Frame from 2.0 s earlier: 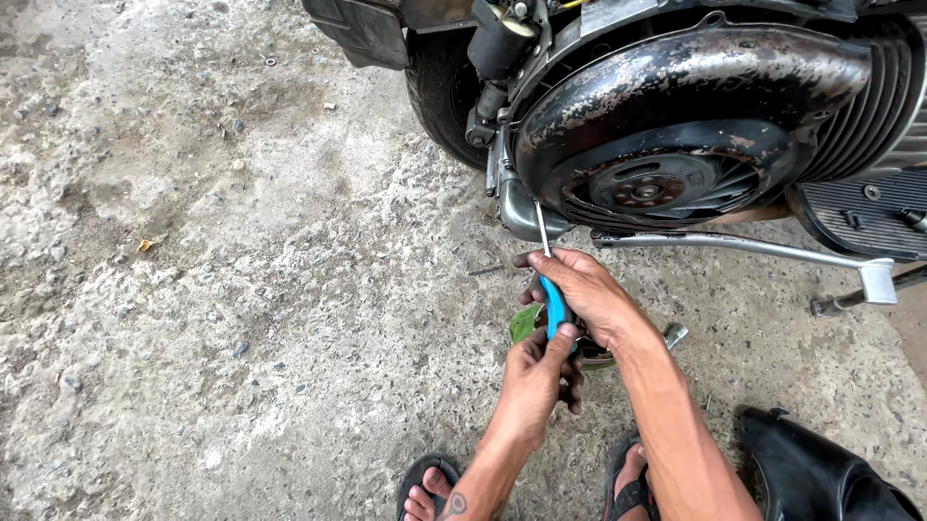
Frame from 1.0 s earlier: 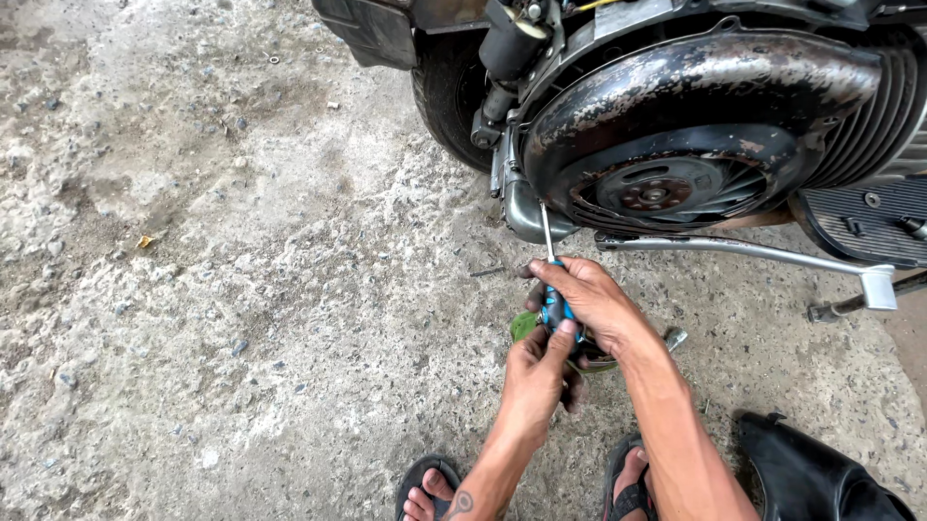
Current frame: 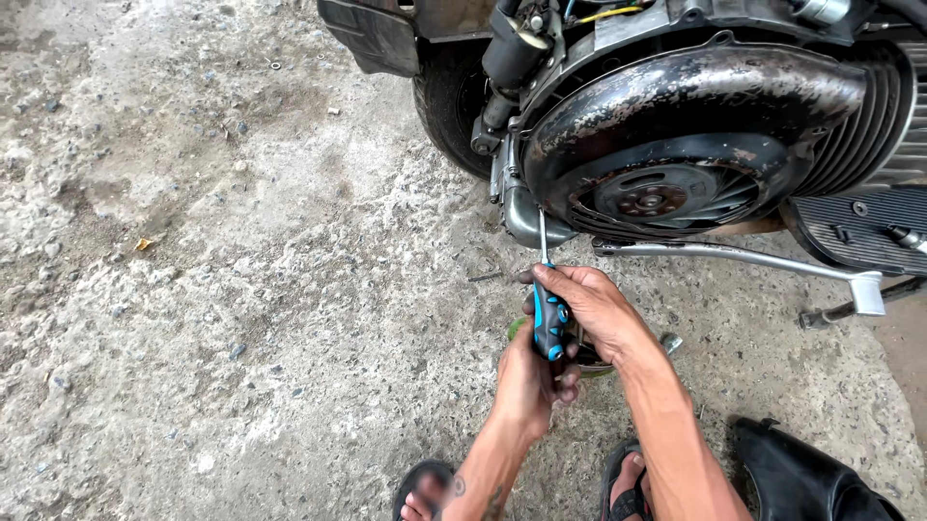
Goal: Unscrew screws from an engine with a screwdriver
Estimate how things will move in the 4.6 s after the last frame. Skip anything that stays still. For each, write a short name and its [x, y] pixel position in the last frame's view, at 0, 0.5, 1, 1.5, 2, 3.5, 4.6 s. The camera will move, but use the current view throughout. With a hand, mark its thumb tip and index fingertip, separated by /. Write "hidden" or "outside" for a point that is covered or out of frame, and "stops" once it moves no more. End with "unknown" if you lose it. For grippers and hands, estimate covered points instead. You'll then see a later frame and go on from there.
left hand: [538, 314]/[570, 333] [543, 322]/[579, 339] [556, 330]/[571, 348] [539, 322]/[584, 344] [542, 329]/[587, 337] [544, 324]/[579, 348] [554, 328]/[572, 347]
right hand: [535, 266]/[519, 282] [536, 263]/[525, 276] [554, 278]/[528, 284] [537, 277]/[534, 289] [552, 275]/[523, 281] [535, 274]/[524, 281] [547, 284]/[540, 288]

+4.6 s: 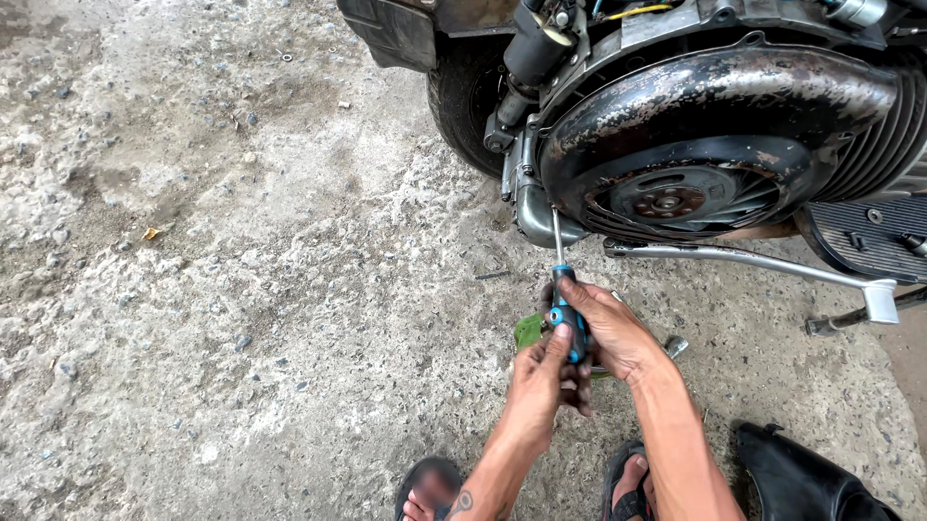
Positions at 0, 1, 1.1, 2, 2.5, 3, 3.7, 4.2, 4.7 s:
blue and black screwdriver: [565, 295] [562, 295] [562, 296] [564, 300] [566, 298] [559, 298] [559, 297] [545, 295] [563, 298]
left hand: [567, 328]/[584, 347] [532, 313]/[571, 344] [561, 326]/[570, 334] [571, 326]/[578, 327] [589, 338]/[593, 350] [565, 321]/[587, 352] [549, 323]/[589, 347] [530, 316]/[561, 343] [574, 337]/[579, 353]
right hand: [560, 284]/[552, 287] [564, 282]/[557, 288] [556, 288]/[553, 288] [557, 290]/[553, 288] [562, 287]/[548, 283] [558, 295]/[552, 289] [573, 291]/[545, 293] [550, 298]/[543, 307] [558, 293]/[556, 294]

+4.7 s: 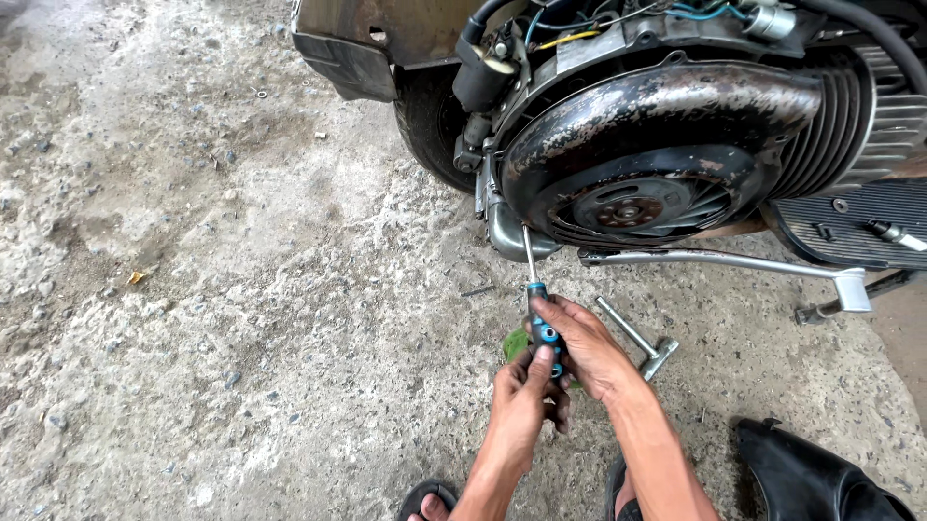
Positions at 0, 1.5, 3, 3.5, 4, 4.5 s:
blue and black screwdriver: [539, 311] [539, 308] [531, 310] [532, 309] [540, 331] [496, 363]
left hand: [552, 350]/[559, 365] [531, 343]/[548, 368] [512, 339]/[565, 370] [520, 342]/[561, 360] [515, 341]/[526, 357] [470, 334]/[491, 344]
right hand: [533, 307]/[533, 307] [539, 311]/[529, 307] [535, 311]/[511, 310] [547, 297]/[513, 305] [528, 338]/[525, 350] [490, 380]/[503, 390]

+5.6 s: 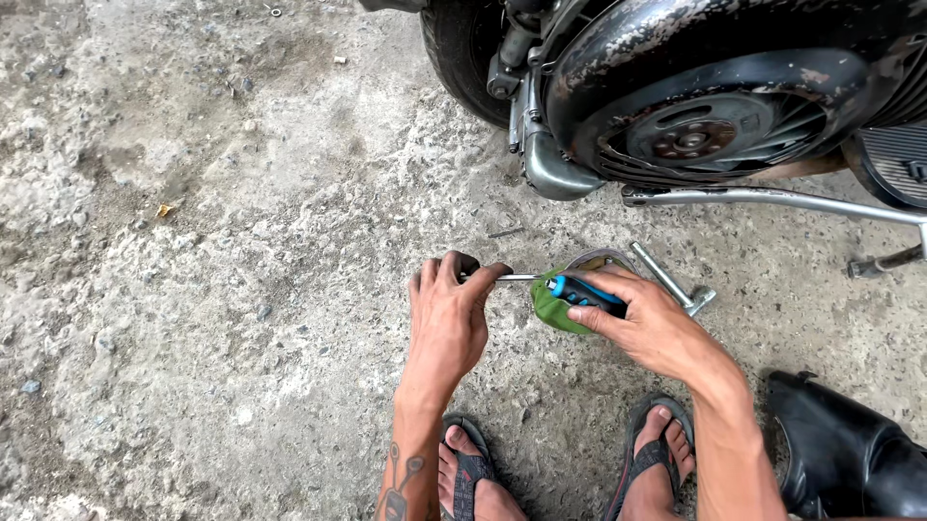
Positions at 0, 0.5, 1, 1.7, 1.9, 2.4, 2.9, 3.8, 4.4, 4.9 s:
blue and black screwdriver: [568, 289] [557, 309] [574, 269] [567, 260] [565, 260] [561, 260] [563, 259] [555, 252] [561, 257] [548, 253]
left hand: [481, 286]/[506, 280] [514, 311]/[544, 309] [564, 278]/[563, 245] [557, 273]/[557, 248] [555, 270]/[555, 247] [551, 269]/[553, 246] [553, 268]/[554, 247] [553, 291]/[555, 302] [555, 290]/[579, 304] [515, 273]/[565, 311]
right hand: [567, 306]/[559, 268] [557, 313]/[545, 302] [567, 265]/[560, 259] [563, 254]/[553, 250] [560, 253]/[549, 254] [556, 254]/[543, 256] [560, 250]/[549, 253] [560, 250]/[553, 254] [557, 245]/[555, 257] [561, 266]/[546, 257]

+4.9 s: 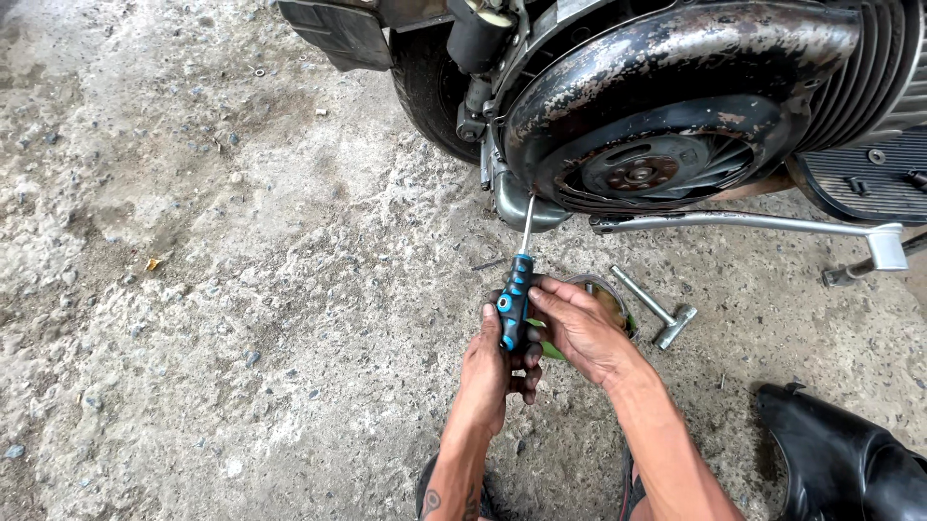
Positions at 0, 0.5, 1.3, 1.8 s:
blue and black screwdriver: [519, 284] [525, 285] [534, 284] [570, 281]
left hand: [487, 305]/[538, 339] [490, 301]/[521, 348] [518, 320]/[539, 344] [578, 257]/[549, 258]
right hand: [532, 295]/[519, 287] [525, 284]/[515, 281] [537, 283]/[527, 283] [565, 259]/[562, 285]

